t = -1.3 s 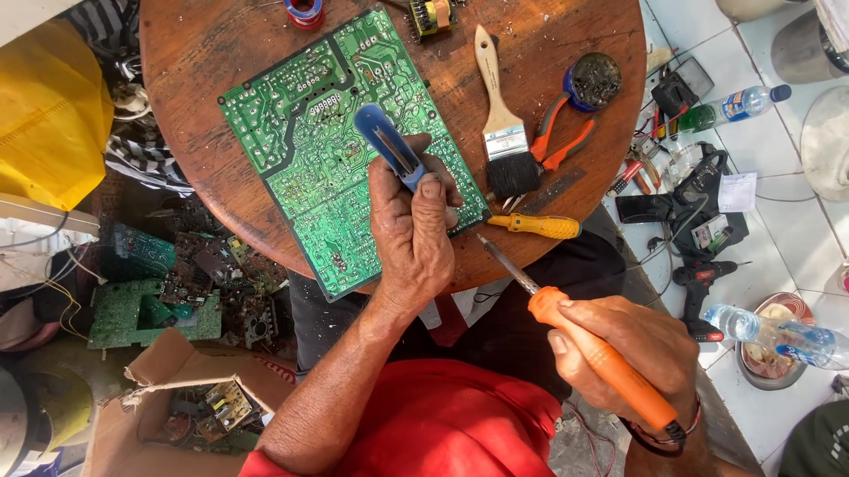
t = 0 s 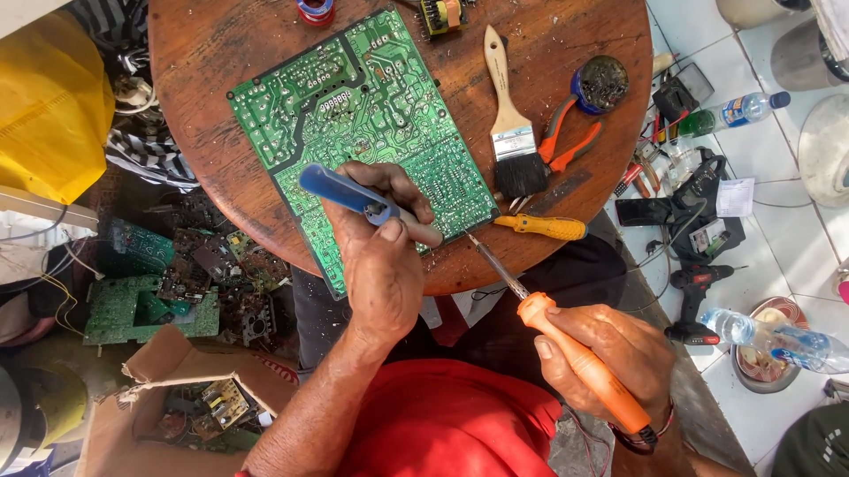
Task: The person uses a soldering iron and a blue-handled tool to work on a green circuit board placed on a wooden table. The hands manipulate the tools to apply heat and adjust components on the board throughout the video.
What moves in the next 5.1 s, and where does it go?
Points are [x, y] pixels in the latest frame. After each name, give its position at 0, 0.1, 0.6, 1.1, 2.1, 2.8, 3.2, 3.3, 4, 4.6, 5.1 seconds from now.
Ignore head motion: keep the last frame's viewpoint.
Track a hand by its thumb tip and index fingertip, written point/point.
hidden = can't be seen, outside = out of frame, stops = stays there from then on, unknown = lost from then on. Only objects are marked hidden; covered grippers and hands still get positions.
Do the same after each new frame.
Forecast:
blue desoldering pump: [371, 205] [371, 202] [381, 178] [385, 172] [405, 161] [424, 169] [361, 219] [366, 227] [385, 226] [367, 194] [370, 174]
orange-handled soldering iron: [562, 337] [562, 336] [557, 337] [556, 338] [559, 339] [563, 341] [563, 344] [560, 343] [557, 341] [542, 348] [550, 338]
left hand: [393, 220]/[368, 176] [392, 214]/[373, 181] [395, 195]/[397, 173] [397, 190]/[403, 159] [421, 181]/[423, 144] [440, 195]/[440, 156] [309, 228]/[407, 239] [297, 240]/[411, 245] [392, 229]/[392, 200] [371, 207]/[384, 187] [376, 187]/[394, 162]
right hand: [546, 334]/[550, 319] [541, 335]/[549, 313] [536, 336]/[545, 316] [536, 339]/[542, 327] [536, 340]/[549, 322] [544, 338]/[551, 322] [542, 344]/[555, 324] [539, 342]/[552, 321] [534, 340]/[545, 321] [526, 348]/[534, 327] [529, 335]/[541, 319]

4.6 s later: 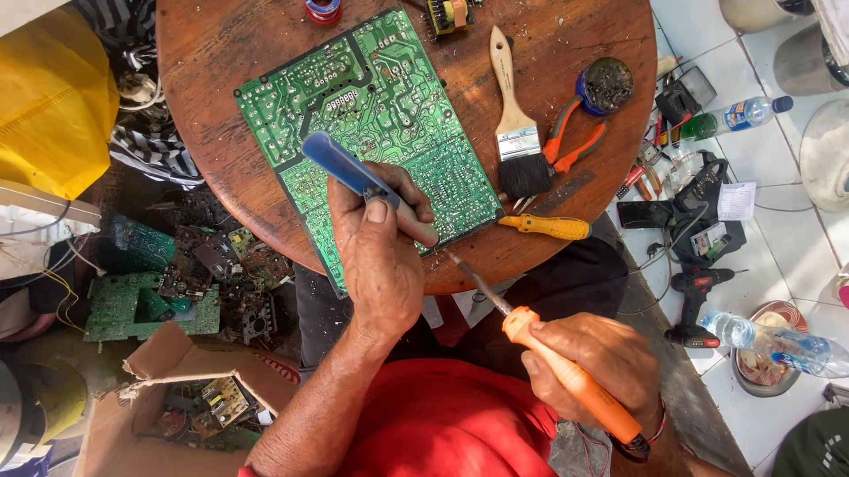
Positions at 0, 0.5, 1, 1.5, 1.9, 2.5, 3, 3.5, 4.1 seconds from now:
blue desoldering pump: [374, 191] [376, 171] [377, 166] [389, 161] [399, 157] [415, 158] [411, 173] [366, 226] [356, 206]
orange-handled soldering iron: [545, 347] [554, 337] [553, 336] [555, 336] [555, 336] [555, 336] [581, 349] [564, 344] [555, 342]
left hand: [377, 204]/[390, 184] [382, 184]/[401, 160] [383, 185]/[401, 153] [401, 184]/[408, 141] [415, 181]/[417, 136] [428, 183]/[431, 142] [424, 199]/[433, 162] [346, 240]/[409, 242] [351, 215]/[376, 195]
right hand: [530, 347]/[538, 326] [533, 335]/[544, 318] [535, 335]/[543, 314] [533, 337]/[545, 318] [533, 336]/[544, 318] [535, 336]/[542, 320] [566, 348]/[579, 331] [546, 345]/[559, 325] [537, 339]/[545, 321]

